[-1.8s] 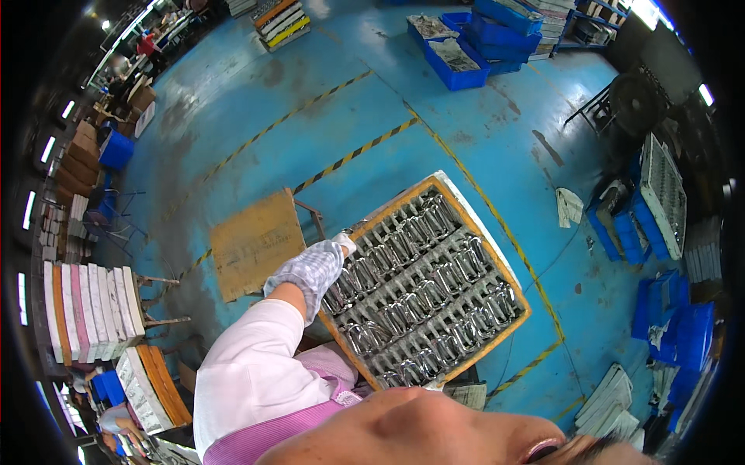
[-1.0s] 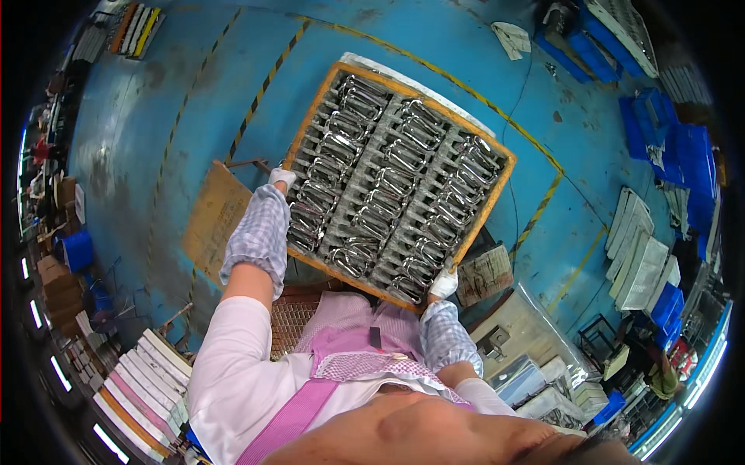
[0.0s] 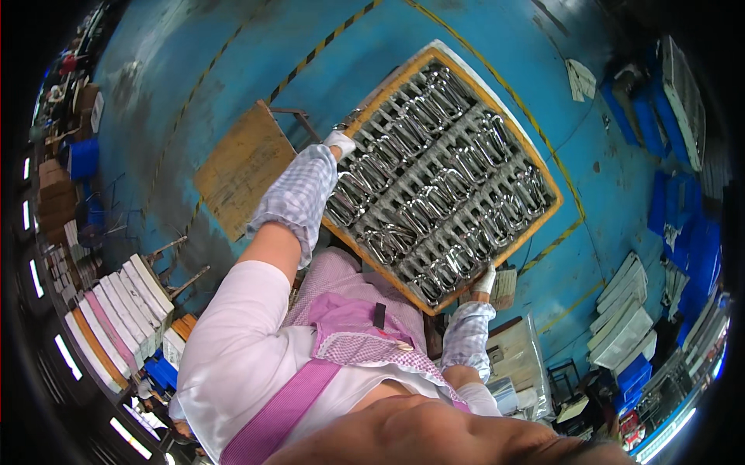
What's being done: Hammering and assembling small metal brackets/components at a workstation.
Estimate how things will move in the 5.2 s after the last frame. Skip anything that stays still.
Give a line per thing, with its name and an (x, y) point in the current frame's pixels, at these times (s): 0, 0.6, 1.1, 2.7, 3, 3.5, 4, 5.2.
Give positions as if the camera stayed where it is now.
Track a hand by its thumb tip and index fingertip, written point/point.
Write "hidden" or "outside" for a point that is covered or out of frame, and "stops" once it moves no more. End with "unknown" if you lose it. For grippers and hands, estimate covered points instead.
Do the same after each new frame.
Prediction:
orange-rimmed tray of metal parts: (433, 180) (329, 150) (163, 184) (287, 306) stops
left hand: (350, 144)/(347, 139) (320, 160)/(317, 161) (209, 232)/(212, 233) (313, 155)/(320, 149) (375, 240)/(376, 240) (448, 225)/(436, 218) (452, 211)/(440, 211) (464, 263)/(460, 272)
right hand: (491, 259)/(483, 261) (490, 245)/(486, 245) (319, 142)/(318, 139) (400, 294)/(403, 289) (358, 311)/(361, 307) (328, 301)/(333, 302) unknown

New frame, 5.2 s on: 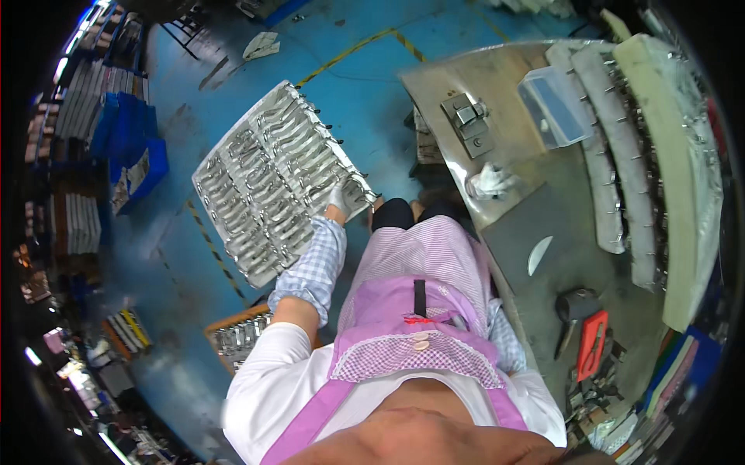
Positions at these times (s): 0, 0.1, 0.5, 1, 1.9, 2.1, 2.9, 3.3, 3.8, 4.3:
thick cream foam tray: (681, 174) (681, 174) (681, 174) (643, 149) (619, 184) (634, 204) (635, 191) (627, 193) stops
left hand: (343, 175)/(357, 178) (276, 204)/(289, 204) (283, 228)/(284, 223) (281, 226)/(286, 218) (375, 125)/(380, 120) (377, 143)/(378, 139) (308, 189)/(296, 190) (302, 189)/(310, 192) (287, 199)/(286, 204) (288, 214)/(289, 215)

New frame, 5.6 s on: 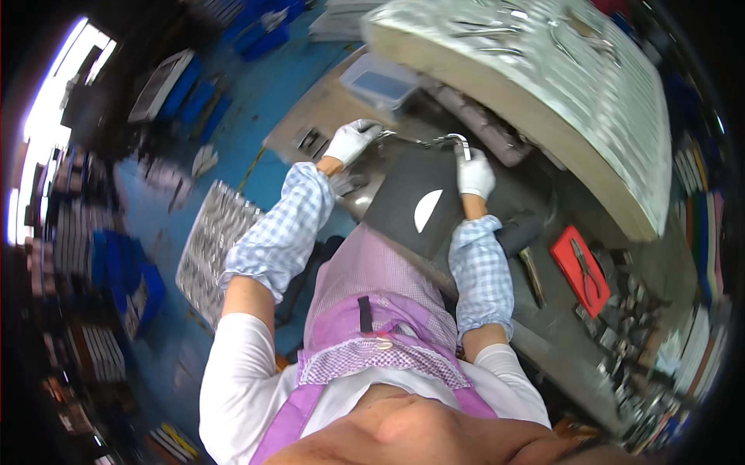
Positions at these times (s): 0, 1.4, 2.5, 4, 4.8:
curved chrome U-shaped bracket: (393, 137) (412, 147) (412, 147) (412, 147) (402, 145)
curved chrome U-shaped bracket: (455, 142) (497, 176) (498, 185) stops
bunch of chrome brackets: hidden (277, 249) (573, 70) (616, 82) hidden
curved chrome bracket: hidden hidden (676, 120) (636, 73) hidden
left hand: (378, 131)/(377, 127) (263, 239)/(271, 240) (582, 11)/(571, 48) (630, 72)/(637, 60) (389, 278)/(396, 269)
right hand: (457, 147)/(469, 152) (518, 172)/(527, 173) (680, 140)/(686, 137) (636, 81)/(643, 78) (413, 154)/(407, 131)

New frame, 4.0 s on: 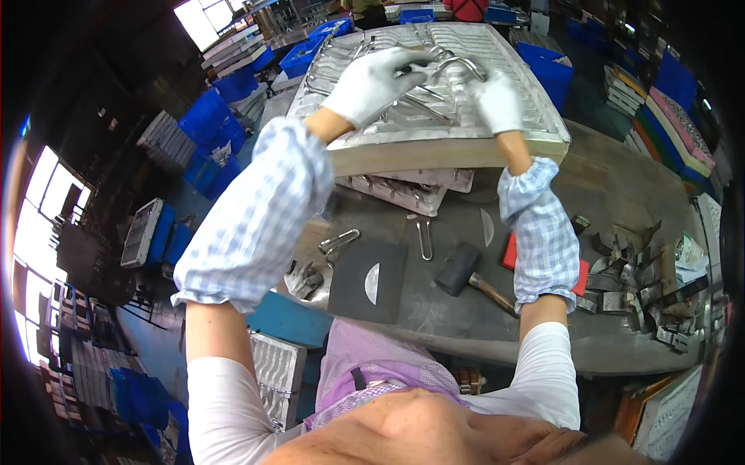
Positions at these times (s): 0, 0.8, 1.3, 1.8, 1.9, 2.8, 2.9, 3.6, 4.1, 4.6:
curved chrome U-shaped bracket: (339, 242) (336, 240) (339, 278) (360, 331) (365, 341) (352, 282) (344, 260) (339, 270) stops
left hand: (425, 79)/(429, 62) (363, 352)/(367, 343) (345, 312)/(338, 296) (366, 344)/(358, 336) (370, 352)/(360, 344) (358, 294)/(342, 279) (354, 270)/(338, 258) (339, 395)/(337, 395) (347, 324)/(348, 326) (313, 398)/(317, 398)
right hand: (461, 74)/(473, 64) (344, 245)/(332, 229) (330, 277)/(348, 262) (349, 287)/(351, 271) (337, 288)/(336, 270) (411, 310)/(407, 302) (408, 312)/(402, 305) (486, 398)/(483, 395) (464, 321)/(465, 321) (425, 358)/(427, 358)

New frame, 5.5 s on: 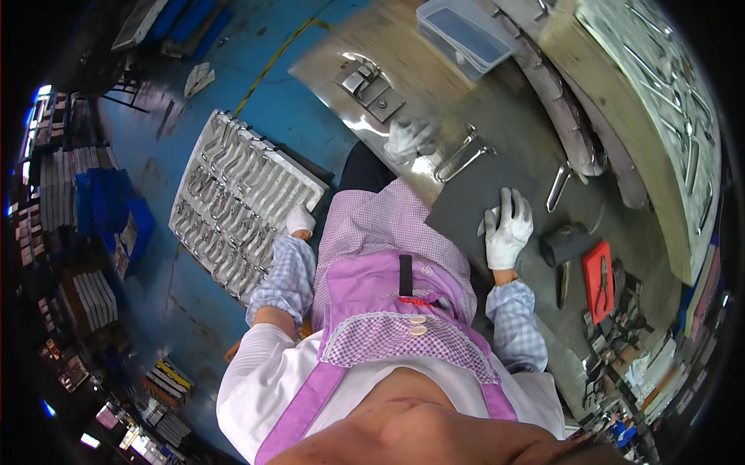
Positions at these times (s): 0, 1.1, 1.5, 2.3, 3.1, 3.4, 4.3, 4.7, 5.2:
half-moon metal gauge: (495, 215) (495, 215) (495, 215) (492, 199) (476, 219) (479, 220) hidden hidden (511, 244)
black rubber mallet: (566, 250) (565, 251) (566, 271) (576, 275) (576, 275) (576, 275) (525, 217) (563, 242) (566, 245)
curved chrome U-shaped bracket: (462, 156) (465, 172) (463, 193) (433, 186) (426, 222) (429, 223) (455, 188) (461, 204) (440, 222)
left hand: (308, 213)/(306, 211) (461, 185)/(452, 162) (461, 200)/(451, 191) (433, 200)/(427, 184) (437, 221)/(445, 208) (443, 206)/(445, 204) (441, 200)/(425, 199) (457, 221)/(447, 210) (448, 201)/(457, 209)
right hand: (490, 211)/(506, 190) (558, 262)/(571, 261) (514, 264)/(525, 250) (485, 198)/(515, 186) (457, 225)/(467, 191) (462, 223)/(470, 192) (507, 234)/(516, 233) (537, 242)/(551, 235) (473, 228)/(494, 194)

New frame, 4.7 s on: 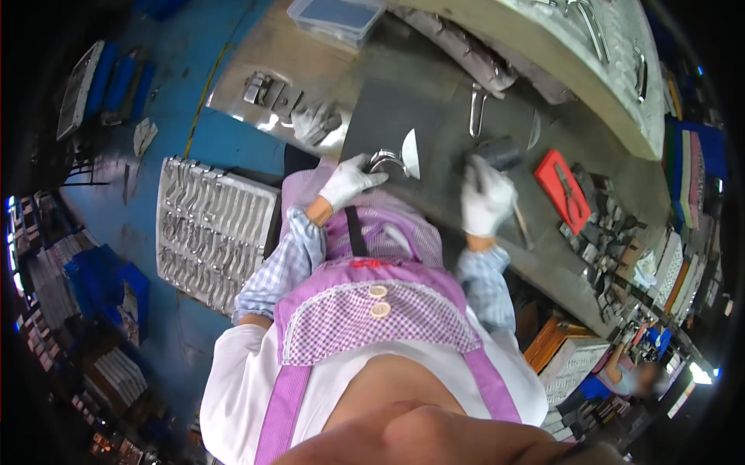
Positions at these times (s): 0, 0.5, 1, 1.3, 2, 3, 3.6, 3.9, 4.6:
half-moon metal gauge: hidden (390, 173) (371, 169) (334, 161) (350, 140) (405, 141) (405, 141) (405, 141) (391, 159)
black rubber mallet: (498, 163) (504, 166) (504, 166) (504, 166) (504, 166) (504, 166) (499, 159) (442, 147) (492, 144)
curved chrome U-shaped bracket: (388, 162) (365, 184) (358, 192) (349, 190) (271, 203) hidden hidden hidden hidden
curved chrome U-shaped bracket: (477, 110) (477, 110) (477, 110) (477, 110) (477, 110) (479, 111) (367, 145) (365, 145) (363, 172)
left hand: (385, 178)/(376, 172) (361, 162)/(374, 167) (357, 176)/(365, 170) (344, 173)/(346, 175) (276, 206)/(270, 205) (414, 148)/(420, 147) (363, 148)/(363, 135) (357, 153)/(353, 149) (354, 150)/(363, 154)
right hand: (468, 171)/(479, 160) (387, 177)/(396, 140) (373, 185)/(376, 148) (371, 175)/(373, 140) (399, 154)/(398, 132) (458, 135)/(469, 118) (499, 178)/(509, 168) (409, 172)/(421, 153) (387, 172)/(394, 145)

